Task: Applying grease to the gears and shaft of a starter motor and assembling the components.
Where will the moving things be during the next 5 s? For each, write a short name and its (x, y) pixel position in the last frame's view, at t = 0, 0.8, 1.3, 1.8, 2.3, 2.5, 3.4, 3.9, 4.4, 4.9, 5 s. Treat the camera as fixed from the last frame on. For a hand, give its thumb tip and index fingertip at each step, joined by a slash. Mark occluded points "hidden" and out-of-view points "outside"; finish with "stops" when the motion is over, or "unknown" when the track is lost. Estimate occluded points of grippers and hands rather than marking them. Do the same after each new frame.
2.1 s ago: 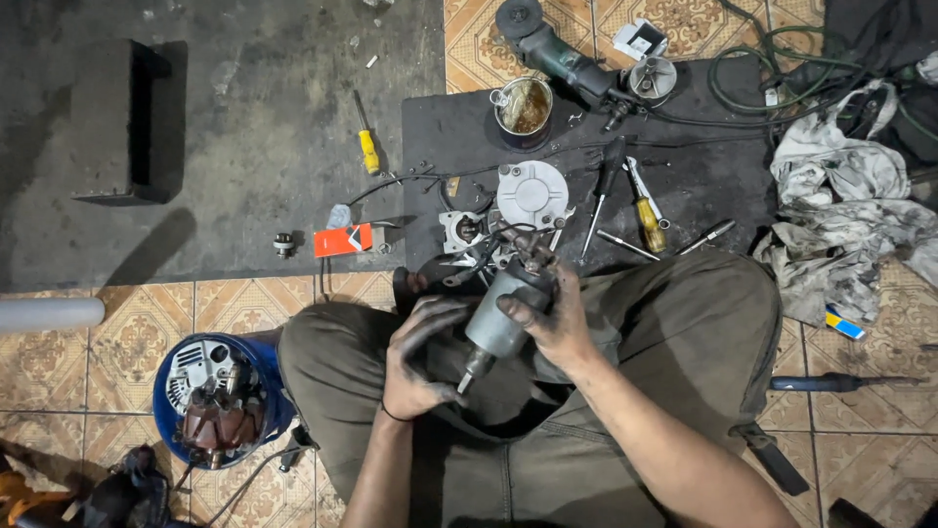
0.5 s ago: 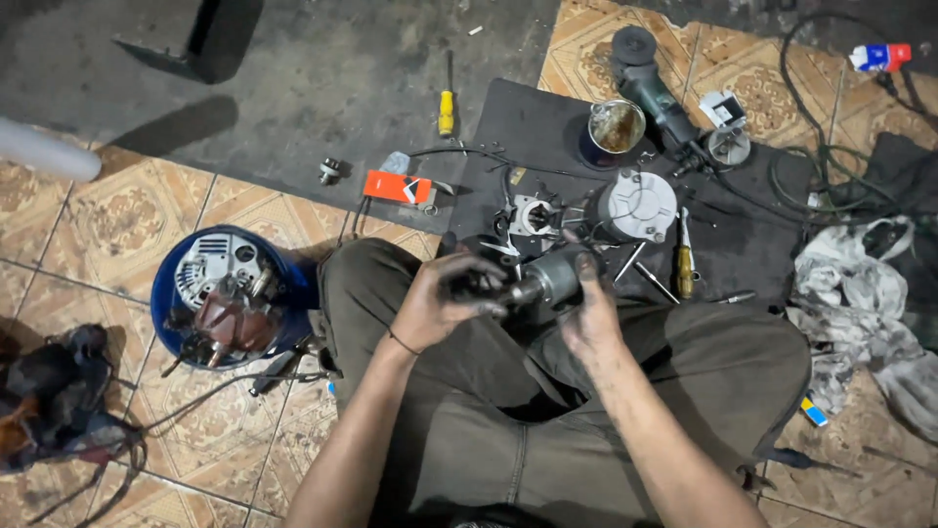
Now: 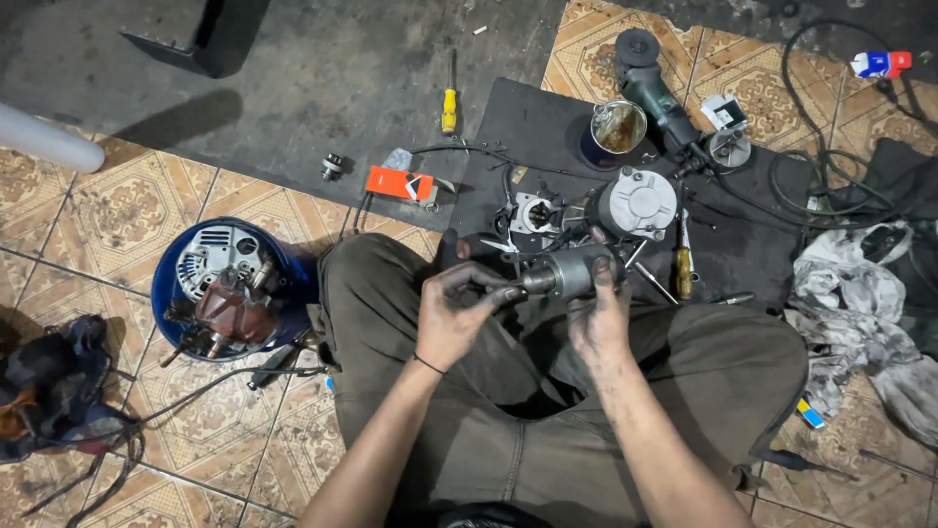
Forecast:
cylindrical metal starter solenoid: (577, 271) (579, 259) (567, 208) (557, 180) (557, 173) (556, 172) (560, 181) stops
steel solenoid plunger: (531, 282) (521, 261) (516, 221) (530, 210) hidden hidden hidden hidden hidden hidden hidden
left hand: (514, 295)/(506, 290) (504, 263)/(498, 266) (501, 222)/(498, 233) (528, 223)/(523, 224) (502, 210)/(515, 215) (499, 204)/(518, 207) (513, 204)/(521, 197) (515, 214)/(523, 204) (511, 212)/(523, 204) (529, 216)/(521, 194) (530, 218)/(523, 196)
right hand: (601, 256)/(599, 239) (583, 246)/(609, 241) (526, 203)/(578, 174) (519, 184)/(557, 160) (528, 175)/(559, 151) (527, 178)/(557, 152) (525, 183)/(563, 158) (523, 185)/(562, 161) (525, 187)/(564, 161) (528, 191)/(562, 167) (528, 192)/(563, 169)

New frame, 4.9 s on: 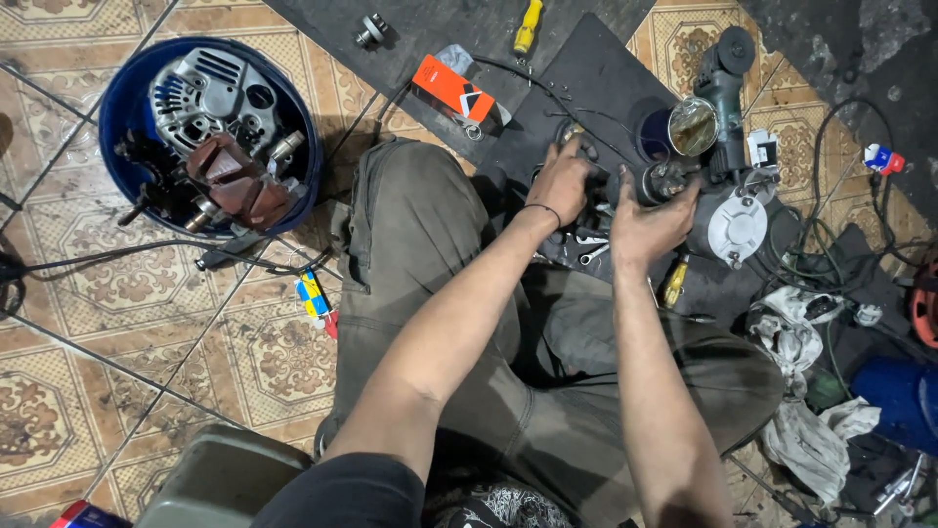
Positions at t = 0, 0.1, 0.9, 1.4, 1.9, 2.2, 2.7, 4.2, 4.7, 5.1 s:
cylindrical metal starter solenoid: (661, 182) (659, 182) (646, 195) (638, 190) (632, 191) (635, 192) (646, 206) (666, 219) (669, 209) (661, 209)
starter motor body with silver end cap: (711, 227) (711, 227) (711, 227) (711, 227) (711, 227) (711, 227) (711, 227) (700, 244) (679, 243) (691, 258)
left hand: (585, 190)/(587, 163) (587, 193)/(589, 166) (589, 172)/(576, 175) (602, 182)/(609, 163) (644, 226)/(654, 172) (638, 220)/(657, 175) (646, 232)/(663, 193) (658, 243)/(682, 207) (668, 228)/(688, 194) (670, 231)/(673, 190)
right hand: (623, 173)/(677, 169) (622, 173)/(675, 170) (606, 186)/(668, 183) (600, 183)/(655, 182) (614, 185)/(646, 185) (616, 208)/(653, 190) (667, 305)/(693, 285) (656, 254)/(703, 239) (638, 260)/(688, 246) (656, 258)/(706, 246)

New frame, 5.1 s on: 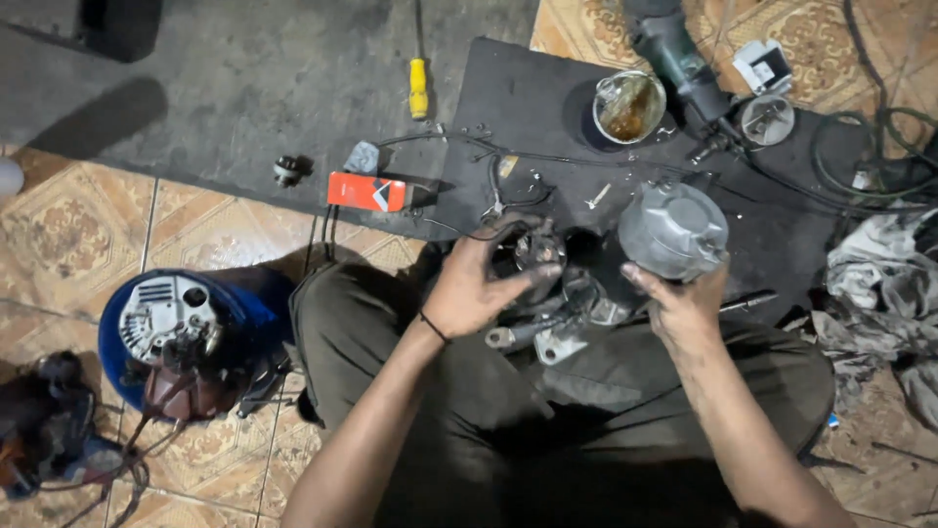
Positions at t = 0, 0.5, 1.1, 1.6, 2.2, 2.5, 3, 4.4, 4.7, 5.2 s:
cylindrical metal starter solenoid: (531, 257) (488, 314) (496, 289) (505, 294) (499, 288) (482, 282) (504, 248) (496, 258) (500, 255) (486, 244)
starter motor body with silver end cap: (630, 264) (558, 332) (548, 312) (557, 309) (554, 298) (536, 291) (559, 276) (556, 289) (552, 287) (543, 293)
left hand: (549, 278)/(540, 225) (502, 299)/(489, 261) (488, 268)/(476, 246) (499, 255)/(503, 246) (483, 256)/(471, 245) (466, 252)/(465, 238) (484, 227)/(492, 227) (485, 239)/(490, 244) (494, 250)/(500, 253) (477, 256)/(479, 242)
right hand: (604, 270)/(668, 224) (562, 277)/(599, 258) (539, 249)/(561, 256) (553, 237)/(564, 248) (542, 249)/(566, 248) (528, 251)/(551, 224) (541, 233)/(564, 223) (548, 300)/(558, 280) (559, 281)/(561, 274) (579, 278)/(578, 272)

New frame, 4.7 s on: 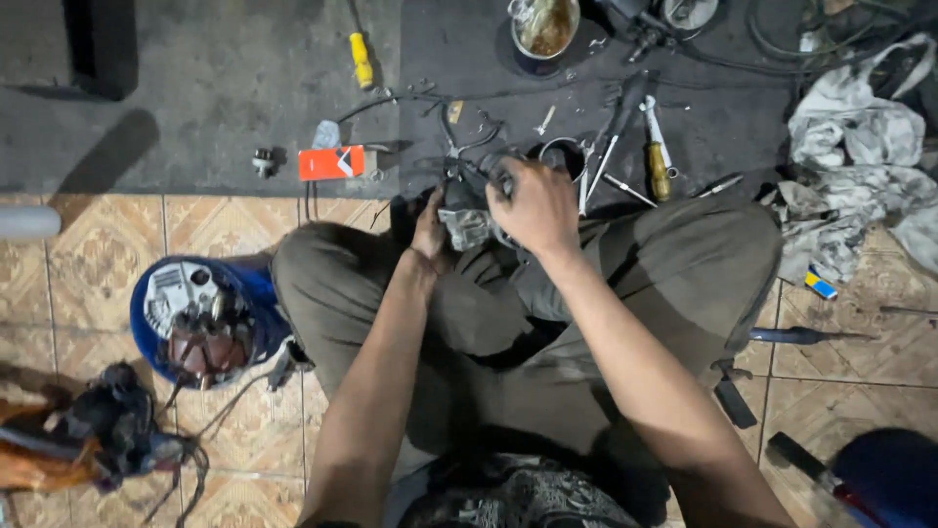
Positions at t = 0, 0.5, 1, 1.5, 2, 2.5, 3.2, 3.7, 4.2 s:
cylindrical metal starter solenoid: (460, 195) (454, 192) (443, 196) (466, 199) (484, 197) (458, 183) (446, 176) (454, 183) (459, 196)
starter motor body with silver end cap: (498, 205) (498, 216) (497, 220) (520, 222) (528, 200) (522, 175) (504, 169) (517, 180) (530, 200)
small steel bolt: hidden hidden hidden hidden hidden hidden (401, 78) (391, 63) (495, 218)
left hand: (449, 189)/(463, 195) (446, 204)/(449, 192) (432, 188)/(425, 196) (443, 190)/(448, 197) (468, 187)/(486, 190) (468, 179)/(464, 181) (458, 162)/(455, 174) (462, 180)/(461, 182) (460, 203)/(472, 198)
right hand: (493, 193)/(498, 188) (507, 184)/(513, 182) (517, 188)/(518, 190) (537, 182)/(538, 185) (532, 164)/(530, 165) (453, 93)/(464, 93) (422, 97)/(411, 98) (404, 61)/(396, 51) (508, 238)/(512, 221)

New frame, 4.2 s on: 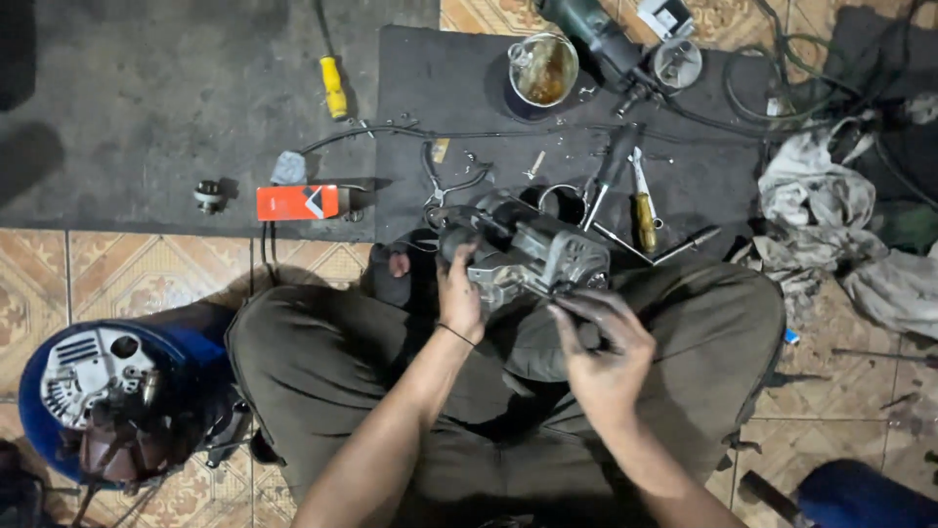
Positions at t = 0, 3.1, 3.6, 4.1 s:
cylindrical metal starter solenoid: (459, 243) (478, 246) stops
starter motor body with silver end cap: (536, 252) (530, 217) stops
left hand: (463, 252)/(471, 244) (489, 239)/(459, 244) stops

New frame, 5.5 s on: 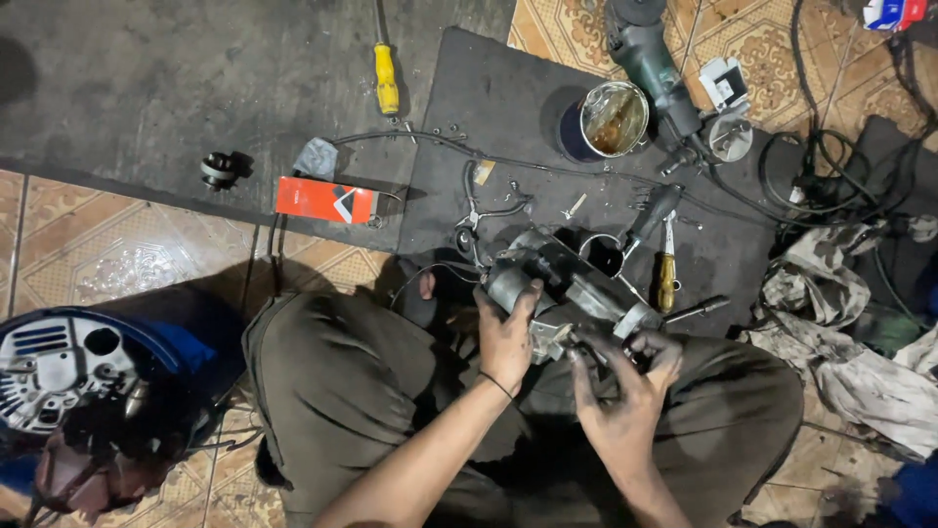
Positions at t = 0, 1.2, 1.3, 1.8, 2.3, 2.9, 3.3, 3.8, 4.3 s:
small steel bolt: (566, 346) (577, 338) stops
right hand: (574, 364)/(590, 338) (564, 382)/(584, 339) (568, 380)/(586, 343) (562, 384)/(585, 339) (560, 388)/(586, 335) (567, 383)/(589, 338) (568, 388)/(592, 339) (585, 352)/(597, 339) (588, 349)/(604, 330)

